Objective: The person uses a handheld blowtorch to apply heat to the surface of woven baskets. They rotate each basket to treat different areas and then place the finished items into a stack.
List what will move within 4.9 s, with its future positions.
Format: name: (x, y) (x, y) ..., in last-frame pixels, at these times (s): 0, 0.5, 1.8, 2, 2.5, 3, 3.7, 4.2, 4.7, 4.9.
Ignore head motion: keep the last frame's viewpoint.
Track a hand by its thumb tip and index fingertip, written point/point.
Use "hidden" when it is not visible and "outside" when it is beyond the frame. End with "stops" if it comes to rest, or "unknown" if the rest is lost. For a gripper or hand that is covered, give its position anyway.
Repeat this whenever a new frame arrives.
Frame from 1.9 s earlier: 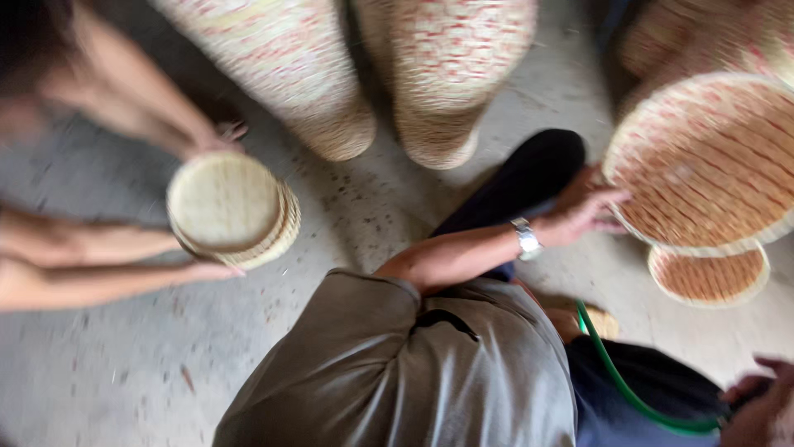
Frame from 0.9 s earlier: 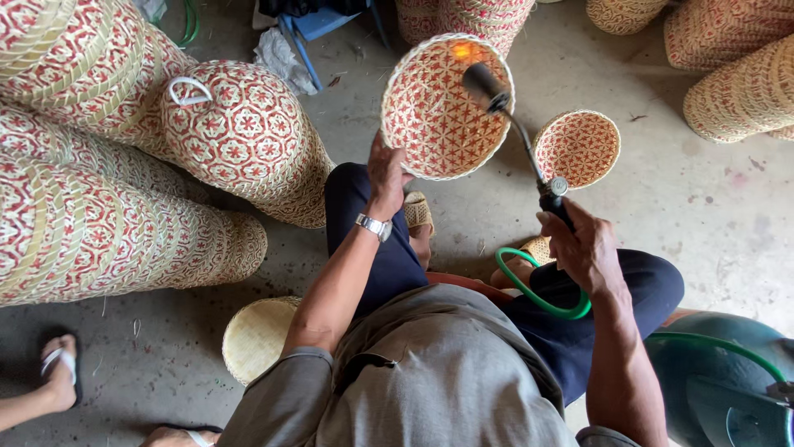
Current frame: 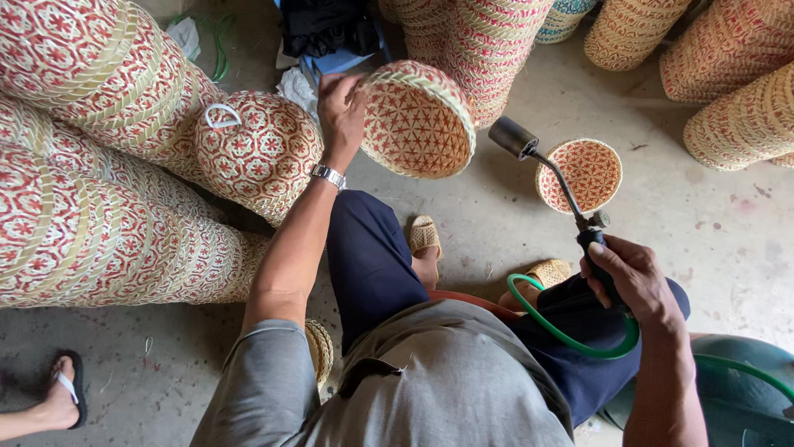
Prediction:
gas blowtorch with green hose: (574, 205) (566, 210) (569, 194) (566, 189) (550, 205) (537, 209) (537, 208) (536, 171) (562, 176) (526, 185)
red-patterned woven basket with loop handle: (414, 119) (417, 134) (414, 134) (408, 127) (402, 117) (403, 107) (397, 94) (419, 118) (423, 121) (430, 128)
left hand: (363, 88)/(362, 78) (401, 88)/(411, 66) (361, 118)/(370, 122) (342, 119)/(357, 117) (337, 131)/(356, 119) (345, 139)/(361, 125) (340, 111)/(353, 115) (380, 131)/(389, 138) (378, 133)/(387, 144) (391, 138)/(404, 141)
right hand: (593, 244)/(582, 255) (585, 250)/(580, 270) (586, 225)/(588, 250) (587, 227)/(587, 250) (576, 237)/(574, 259) (555, 245)/(555, 265) (562, 239)/(565, 260) (558, 203)/(562, 225) (575, 205)/(581, 231) (553, 220)/(556, 236)

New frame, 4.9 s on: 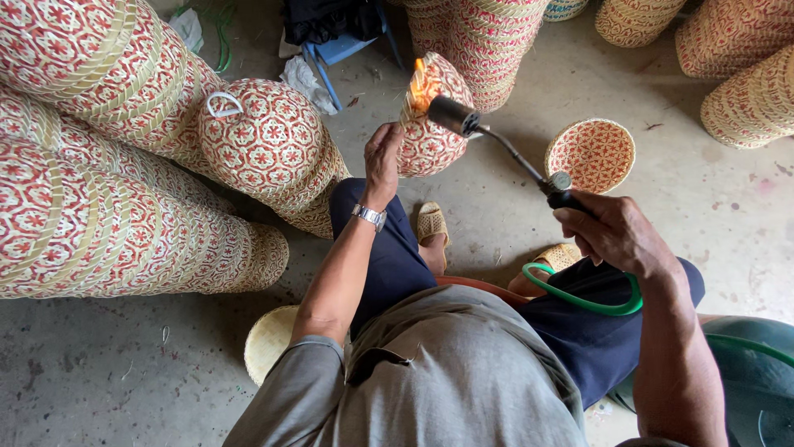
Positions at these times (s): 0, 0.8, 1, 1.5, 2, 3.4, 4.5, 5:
gas blowtorch with green hose: (536, 176) (571, 190) (588, 182) (545, 180) (605, 165) (579, 155) hidden hidden
red-patterned woven basket with loop handle: (434, 118) (410, 93) (417, 96) (426, 104) (282, 48) (248, 134) (248, 144) (248, 144)
left hand: (395, 130)/(408, 132) (349, 119)/(364, 105) (348, 108)/(361, 96) (379, 100)/(388, 97) (207, 97)/(197, 71) (207, 117)/(159, 105) (373, 226)/(357, 214) (400, 235)/(388, 214)
right hand: (564, 212)/(567, 228) (593, 228)/(597, 253) (610, 218)/(609, 244) (583, 214)/(584, 225) (615, 209)/(612, 230) (587, 193)/(582, 201) unknown

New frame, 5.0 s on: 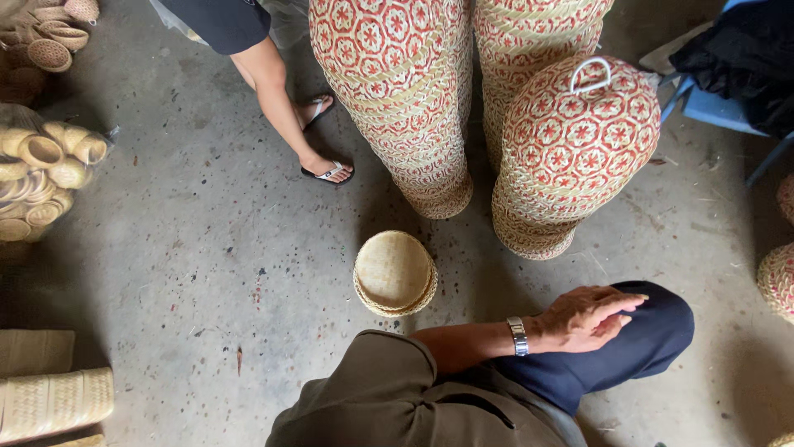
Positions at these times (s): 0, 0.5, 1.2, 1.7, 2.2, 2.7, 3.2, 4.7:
red-patterned woven basket with loop handle: outside outside outside outside (723, 389) (747, 400) (641, 386) (696, 333)
left hand: (624, 322)/(641, 299) (691, 359)/(719, 343) (791, 428)/outside (784, 407)/outside (670, 354)/(677, 351) (653, 379)/(654, 390) (656, 400)/(686, 390) (681, 304)/(659, 306)

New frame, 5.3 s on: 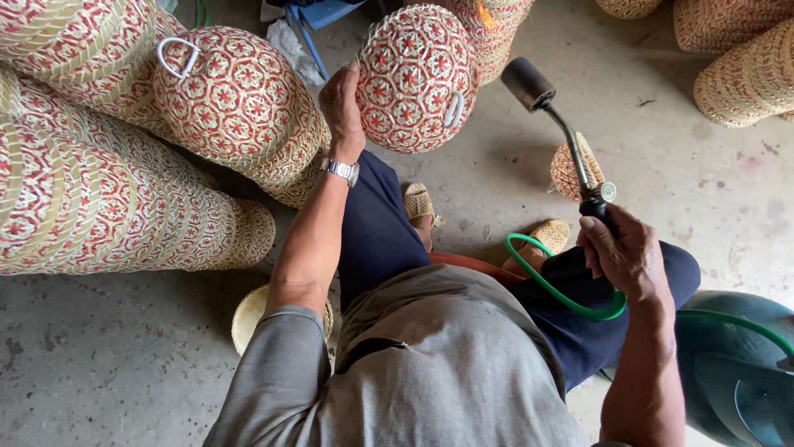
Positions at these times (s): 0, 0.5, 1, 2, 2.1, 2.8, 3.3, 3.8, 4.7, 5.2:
gas blowtorch with green hose: (579, 168) (580, 174) (563, 186) (583, 163) (576, 164) (569, 152) (560, 164) (546, 174) (583, 165) (569, 170)
red-patterned woven basket with loop handle: (417, 78) (406, 67) (405, 55) (419, 97) (420, 101) (432, 93) (440, 82) (426, 68) (425, 54) (412, 48)
left hand: (351, 67)/(352, 96) (316, 53)/(339, 47) (322, 59)/(342, 48) (372, 58)/(369, 82) (384, 63)/(377, 87) (423, 111)/(426, 104) (418, 111)/(425, 104) (388, 89)/(396, 78) (359, 83)/(368, 67) (350, 57)/(363, 46)
right hand: (587, 220)/(583, 230) (595, 224)/(595, 242) (584, 231)/(585, 248) (603, 210)/(603, 232) (598, 209)/(600, 230) (584, 202)/(585, 204) (574, 212)/(575, 214) (570, 220)/(567, 220) (598, 210)/(600, 230) (599, 214)/(601, 231)

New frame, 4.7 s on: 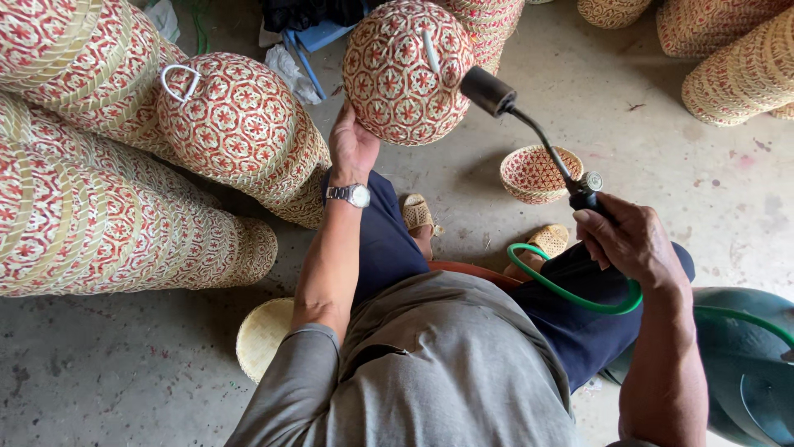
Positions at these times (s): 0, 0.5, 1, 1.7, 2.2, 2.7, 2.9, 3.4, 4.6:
gas blowtorch with green hose: (562, 169) (549, 174) (566, 161) (551, 162) (567, 152) (527, 121) (573, 122) (610, 118) (497, 178)
red-patterned woven basket with loop handle: (408, 72) (394, 67) (392, 62) (405, 81) (399, 63) (455, 100) (472, 111) (513, 184) (421, 89)
left hand: (347, 102)/(355, 87) (336, 78)/(348, 68) (320, 90)/(331, 70) (405, 126)/(408, 113) (400, 146)/(408, 138) (447, 177)/(452, 168) (483, 199)/(481, 183) (480, 168)/(467, 124) (393, 149)/(377, 129)
right hand: (579, 211)/(583, 231) (580, 215)/(584, 231) (587, 205)/(591, 227) (569, 208)/(572, 225) (583, 195)/(588, 213) (542, 163)/(548, 161) (535, 165)/(551, 174) (579, 175)/(591, 176) (513, 216)/(515, 215)

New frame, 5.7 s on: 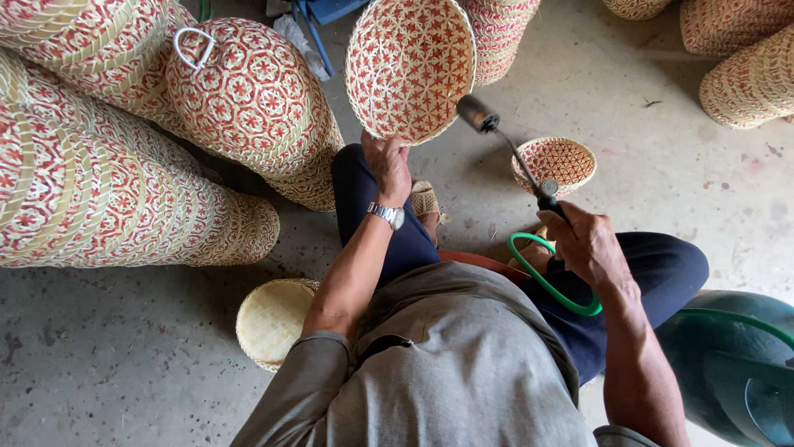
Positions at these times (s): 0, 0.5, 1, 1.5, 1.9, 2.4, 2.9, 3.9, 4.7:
gas blowtorch with green hose: (530, 178) (560, 150) (529, 148) (565, 204) (590, 186) (560, 179) (587, 197) (588, 177) (628, 159)
red-patterned woven basket with loop handle: (411, 67) (446, 94) (475, 103) (447, 75) (439, 89) (470, 119) (438, 104) (479, 96) (395, 5)
left hand: (398, 138)/(373, 120) (418, 155)/(402, 134) (427, 148)/(419, 132) (388, 97)/(392, 99) (378, 72)/(381, 75) (414, 90)/(408, 98) (405, 64)/(415, 45) (445, 150)/(429, 131) (346, 106)/(325, 74)
right hand: (547, 214)/(547, 225) (566, 190)/(565, 200) (538, 192)/(542, 201) (586, 236)/(583, 264) (608, 226)/(600, 255) (568, 212)/(572, 235) (610, 233)/(606, 263) (602, 215)/(594, 242) (627, 207)/(613, 216)

